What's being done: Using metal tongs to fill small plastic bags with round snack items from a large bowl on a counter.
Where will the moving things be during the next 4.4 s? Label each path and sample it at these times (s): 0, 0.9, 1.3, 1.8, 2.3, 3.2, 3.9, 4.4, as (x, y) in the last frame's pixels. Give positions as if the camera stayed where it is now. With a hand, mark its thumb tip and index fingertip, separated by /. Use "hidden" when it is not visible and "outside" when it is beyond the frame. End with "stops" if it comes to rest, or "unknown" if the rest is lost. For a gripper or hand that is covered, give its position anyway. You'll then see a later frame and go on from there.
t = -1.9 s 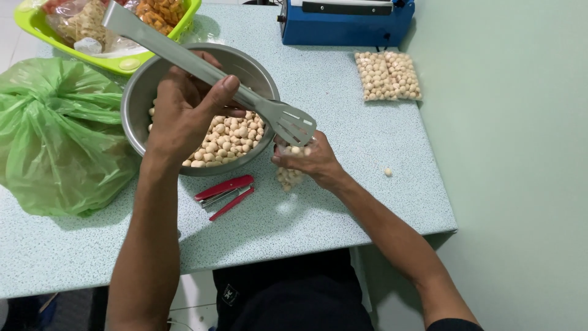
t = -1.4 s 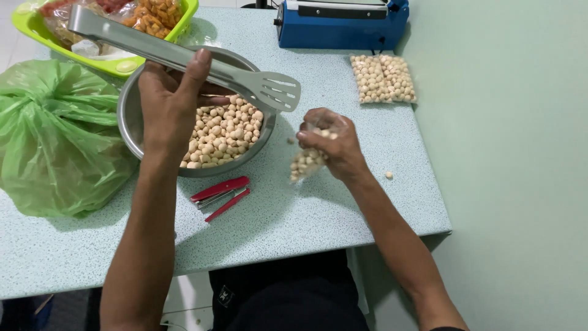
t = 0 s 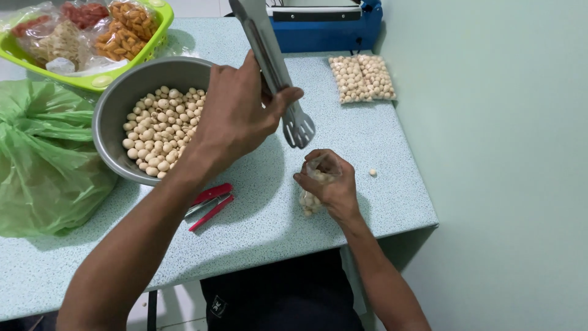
metal tongs: (271, 64) (276, 49) (283, 62) (378, 93) (415, 130) (246, 78) (243, 92) (131, 58)
small clear plastic bag of round snacks: (316, 186) (316, 187) (317, 187) (314, 192) (311, 206) (293, 187) (279, 182) (279, 172)
left hand: (299, 98)/(278, 77) (285, 83)/(261, 66) (309, 78)/(285, 66) (398, 133)/(373, 91) (403, 157)/(400, 137) (283, 114)/(262, 99) (271, 131)/(260, 110) (153, 47)/(139, 49)
right hand: (296, 177)/(305, 164) (296, 182)/(306, 168) (296, 180)/(307, 164) (296, 180)/(304, 164) (306, 185)/(317, 171) (273, 179)/(280, 161) (257, 172)/(263, 145) (259, 173)/(265, 148)

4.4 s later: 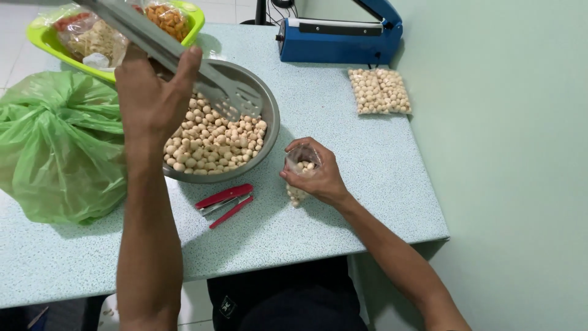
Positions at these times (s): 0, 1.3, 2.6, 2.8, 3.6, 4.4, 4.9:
metal tongs: (175, 57) (189, 85) (153, 63) (178, 76) (185, 86) (202, 77) (246, 86)
left hand: (197, 48)/(182, 49) (195, 81)/(192, 91) (178, 63)/(154, 85) (202, 83)/(192, 98) (193, 87)/(189, 90) (210, 71)/(216, 81) (259, 86)/(242, 93)
right hand: (281, 175)/(287, 151) (277, 176)/(282, 154) (280, 174)/(282, 155) (280, 174)/(283, 156) (278, 178)/(281, 155) (273, 178)/(278, 161) (276, 177)/(281, 165)

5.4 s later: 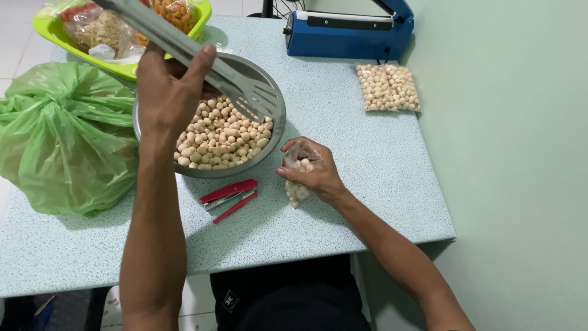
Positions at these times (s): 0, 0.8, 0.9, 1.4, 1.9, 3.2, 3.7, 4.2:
metal tongs: (193, 57) (191, 81) (189, 80) (186, 74) (234, 77) (196, 80) (188, 78) (221, 75)
left hand: (210, 49)/(195, 53) (200, 84)/(196, 85) (198, 86)/(194, 87) (195, 70)/(197, 78) (248, 83)/(239, 78) (211, 83)/(206, 79) (193, 75)/(190, 85) (229, 80)/(223, 77)
right hand: (279, 172)/(284, 154) (279, 176)/(282, 151) (278, 178)/(281, 151) (276, 186)/(280, 158) (278, 178)/(280, 153) (277, 178)/(282, 157) stops

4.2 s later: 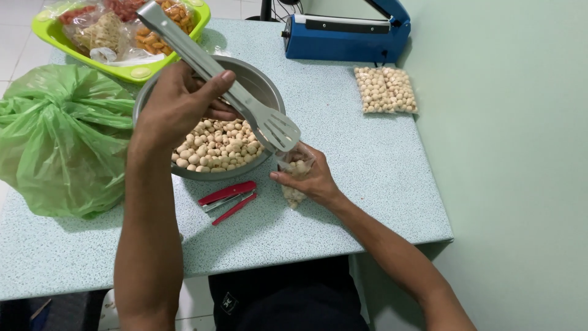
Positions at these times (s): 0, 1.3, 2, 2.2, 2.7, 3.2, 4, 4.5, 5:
metal tongs: (221, 77) (196, 82) (190, 82) (195, 77) (237, 82) (176, 68) (202, 88) (191, 80) (219, 80)
left hand: (229, 82)/(222, 79) (211, 90)/(207, 88) (197, 80)/(193, 86) (207, 74)/(207, 82) (254, 88)/(241, 88) (199, 68)/(177, 78) (213, 88)/(209, 87) (200, 76)/(186, 86) (229, 76)/(231, 86)
right hand: (272, 178)/(278, 145) (273, 182)/(280, 162) (274, 181)/(279, 160) (273, 178)/(280, 159) (275, 178)/(279, 158) (273, 178)/(280, 158) (274, 182)/(278, 156) (274, 178)/(281, 157) (274, 177)/(278, 161)

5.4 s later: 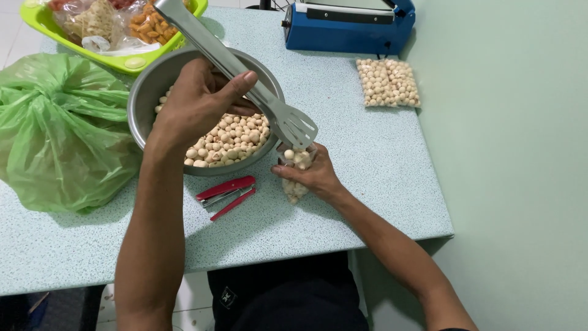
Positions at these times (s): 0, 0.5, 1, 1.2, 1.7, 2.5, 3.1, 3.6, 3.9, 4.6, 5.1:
metal tongs: (237, 72) (250, 79) (226, 68) (258, 78) (266, 82) (193, 83) stops
small clear plastic bag of round snacks: (295, 173) (295, 178) (296, 171) (296, 177) (296, 177) (306, 166) (341, 148) (334, 144) (324, 134) (324, 131) (320, 136)
left hand: (256, 78)/(251, 84) (268, 101)/(258, 88) (243, 68)/(230, 56) (281, 107)/(268, 92) (286, 108)/(275, 94) (207, 68)/(170, 78) (318, 145)/(316, 143) (330, 173)/(323, 146) (325, 165)/(319, 159) (323, 164)/(318, 159) (331, 169)/(322, 161)
right hand: (276, 170)/(278, 149) (274, 171)/(279, 153) (273, 173)/(279, 154) (272, 172)/(280, 154) (273, 173)/(284, 158) (282, 161)/(293, 148) (326, 128)/(339, 122) (326, 127)/(335, 113) (329, 134)/(322, 105) (317, 141)/(322, 109) (319, 144)/(322, 113)

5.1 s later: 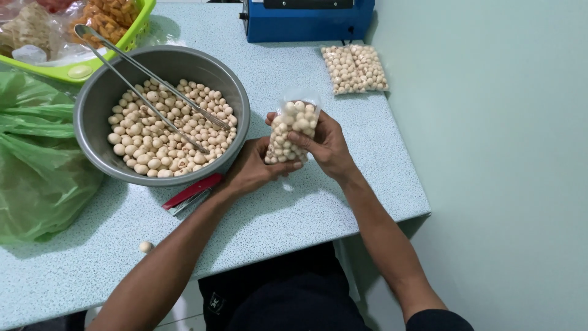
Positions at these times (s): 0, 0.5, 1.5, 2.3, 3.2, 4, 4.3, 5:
small clear plastic bag of round snacks: (291, 131) (293, 132) (295, 144) (297, 147) (295, 154) (294, 154) (290, 158) (292, 159)
left hand: (306, 163)/(297, 156) (311, 167)/(299, 160) (304, 177)/(300, 165) (306, 170)/(302, 168) (307, 167)/(306, 171) (303, 167)/(306, 164) (304, 159)/(304, 162) (303, 161)/(300, 169)
right hand: (290, 140)/(290, 107) (290, 138)/(290, 109) (301, 119)/(286, 110) (298, 114)/(284, 111) (293, 119)/(280, 117) (301, 114)/(281, 119) (281, 140)/(268, 127) (289, 128)/(274, 125)

